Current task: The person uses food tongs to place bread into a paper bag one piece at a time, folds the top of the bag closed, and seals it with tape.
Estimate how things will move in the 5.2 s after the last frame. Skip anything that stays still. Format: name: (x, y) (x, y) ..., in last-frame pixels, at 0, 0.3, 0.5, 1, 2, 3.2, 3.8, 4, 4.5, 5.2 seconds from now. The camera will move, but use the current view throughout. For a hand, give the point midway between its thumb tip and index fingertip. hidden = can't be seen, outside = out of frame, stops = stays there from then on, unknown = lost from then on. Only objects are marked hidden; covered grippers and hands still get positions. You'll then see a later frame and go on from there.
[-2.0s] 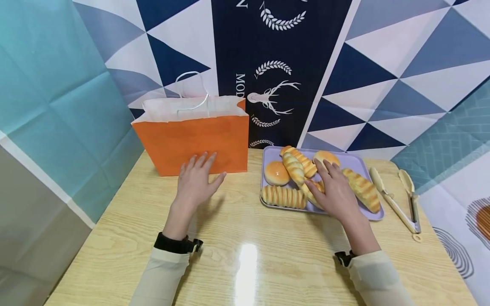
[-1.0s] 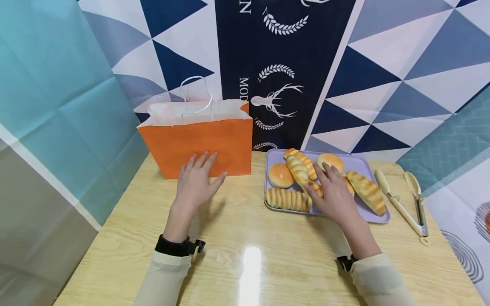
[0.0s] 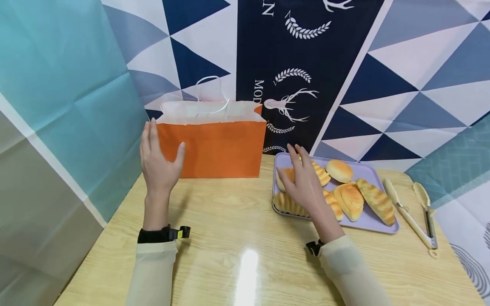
orange paper bag: (208, 142) (208, 142) (208, 142) (211, 141) (212, 148) (209, 173) (209, 173) (212, 173) stops
left hand: (176, 132) (164, 134) (163, 136) (166, 133) (173, 144) (155, 135) (170, 151) (172, 152) (173, 156) (169, 145)
right hand: (290, 157) (276, 145) (270, 138) (272, 132) (269, 142) (285, 141) (270, 145) (273, 146) (279, 142) (272, 137)

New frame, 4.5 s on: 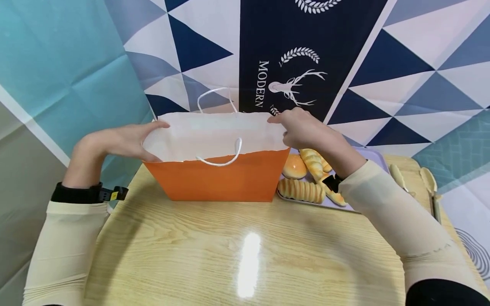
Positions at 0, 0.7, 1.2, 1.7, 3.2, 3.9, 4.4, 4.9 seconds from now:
cream-tipped food tongs: (423, 195) (423, 195) (423, 195) (423, 195) (430, 199) (464, 201) (452, 205) (435, 215)
left hand: (175, 144) (170, 133) (168, 133) stops
right hand: (286, 128) (278, 123) (310, 124) (411, 169) (435, 208) (464, 209) (451, 211) (435, 229)

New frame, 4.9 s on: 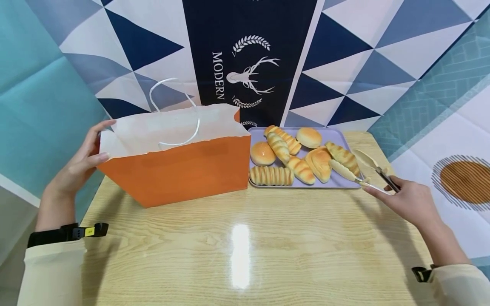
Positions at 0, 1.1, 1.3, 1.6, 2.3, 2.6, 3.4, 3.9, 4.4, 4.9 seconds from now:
cream-tipped food tongs: (373, 178) (372, 176) (371, 176) (371, 176) (370, 152) (352, 140) (299, 113) (269, 112) (242, 108) (230, 116)
large striped oval bread: (344, 158) (344, 157) (344, 157) (343, 156) (339, 128) (316, 116) (263, 93) (234, 91) (206, 92) (195, 103)
right hand: (388, 193) (386, 182) (386, 180) (386, 180) (387, 155) (369, 142) (325, 118) (298, 112) (271, 112) (259, 116)

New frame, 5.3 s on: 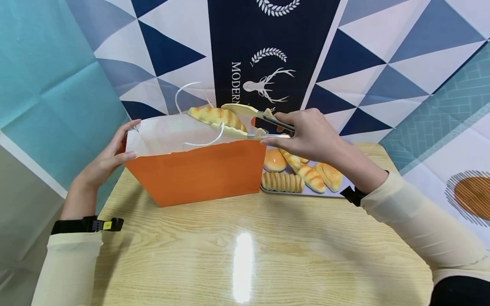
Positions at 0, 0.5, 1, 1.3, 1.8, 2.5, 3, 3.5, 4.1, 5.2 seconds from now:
cream-tipped food tongs: (262, 126) (267, 124) (304, 122) (324, 130) (334, 147) (326, 166) (320, 169) (320, 167) (321, 167) (319, 129)
pale twisted bread roll: (292, 159) (292, 159) (292, 159) (292, 159) (292, 159) (292, 159) (292, 159) (292, 159) (293, 152) (275, 102)
right hand: (275, 128) (281, 132) (317, 132) (337, 136) (346, 155) (340, 174) (334, 177) (334, 177) (336, 172) (330, 139)

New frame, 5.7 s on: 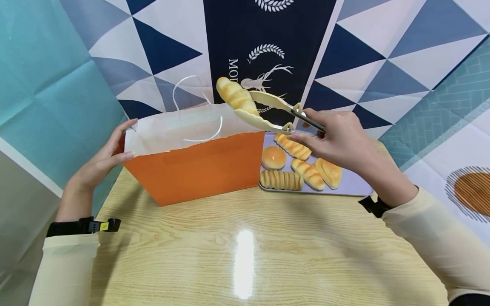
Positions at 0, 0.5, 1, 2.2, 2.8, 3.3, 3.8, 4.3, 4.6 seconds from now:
cream-tipped food tongs: (290, 120) (273, 125) (274, 124) (317, 171) (312, 183) (312, 184) (310, 182) (312, 180) (318, 168)
pale twisted bread roll: (237, 97) (223, 107) hidden hidden hidden hidden hidden hidden hidden
ridged spiral bread loaf: (281, 180) (281, 180) (281, 180) (281, 180) (281, 180) (281, 180) (280, 178) (281, 174) (285, 160)
right hand: (302, 128) (286, 135) (287, 129) (333, 177) (326, 192) (325, 189) (326, 192) (328, 188) (333, 176)

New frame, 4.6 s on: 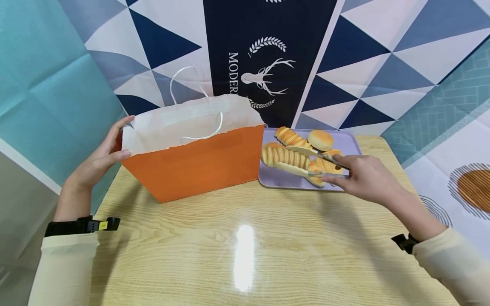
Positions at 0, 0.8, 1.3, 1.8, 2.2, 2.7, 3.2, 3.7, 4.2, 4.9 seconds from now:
cream-tipped food tongs: (319, 165) (323, 111) (282, 101) (248, 111) (237, 114) (244, 105) (279, 101) (318, 113) (343, 127) (353, 140)
ridged spiral bread loaf: (286, 157) (276, 99) (237, 99) (209, 113) (199, 121) (204, 140) hidden hidden hidden hidden
right hand: (335, 173) (343, 127) (299, 113) (266, 117) (256, 125) (263, 113) (298, 115) (333, 124) (356, 132) (368, 151)

